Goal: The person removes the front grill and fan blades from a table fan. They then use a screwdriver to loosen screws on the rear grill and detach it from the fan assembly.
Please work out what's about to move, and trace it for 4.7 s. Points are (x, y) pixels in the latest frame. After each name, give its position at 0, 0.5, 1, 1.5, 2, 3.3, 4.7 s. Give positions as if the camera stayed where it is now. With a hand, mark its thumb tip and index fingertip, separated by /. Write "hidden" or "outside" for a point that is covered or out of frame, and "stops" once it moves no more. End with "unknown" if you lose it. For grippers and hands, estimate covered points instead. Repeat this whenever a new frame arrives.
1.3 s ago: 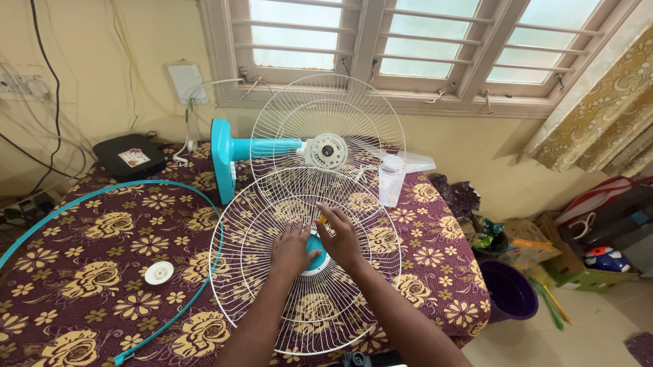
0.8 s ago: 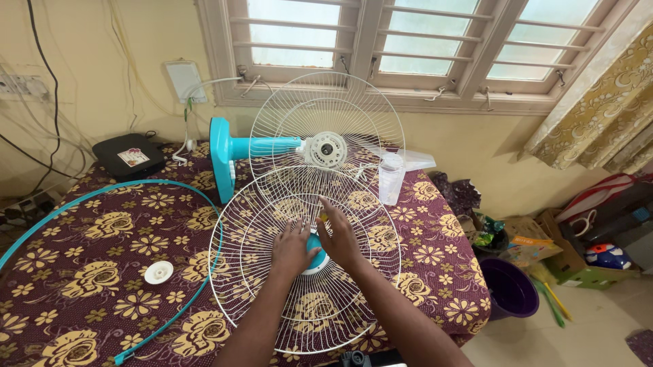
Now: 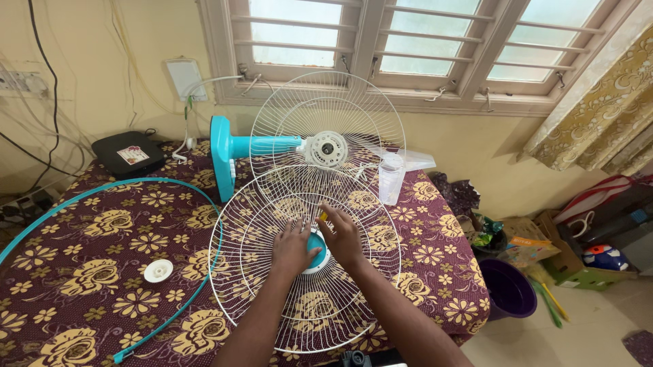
left hand: (320, 251)/(308, 221) (320, 251)/(316, 225) (319, 251)/(304, 222) (318, 251)/(310, 225) (317, 244)/(314, 231) stops

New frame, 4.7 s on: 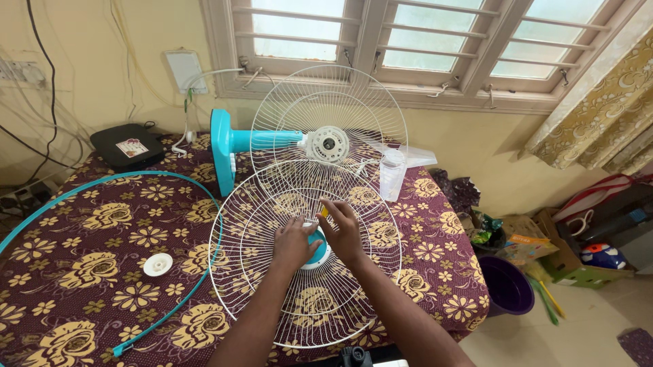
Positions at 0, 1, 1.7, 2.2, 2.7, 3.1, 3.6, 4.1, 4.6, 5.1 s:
yellow-handled screwdriver: (324, 212) (333, 209) (335, 209) (343, 207) (343, 208) (345, 208) (335, 219) (329, 224) stops
left hand: (321, 244)/(316, 224) (317, 237)/(317, 226) (318, 230)/(320, 227) (318, 227)/(320, 228) (317, 227)/(318, 223) (315, 224)/(316, 220) (309, 217)/(311, 214) (312, 220)/(314, 217) (313, 220)/(314, 217) (299, 208)/(309, 208)
right hand: (316, 217)/(321, 199) (327, 211)/(334, 188) (331, 210)/(339, 189) (340, 205)/(348, 187) (340, 206)/(348, 188) (341, 209)/(350, 191) (331, 218)/(324, 214) (316, 223)/(317, 218) stops

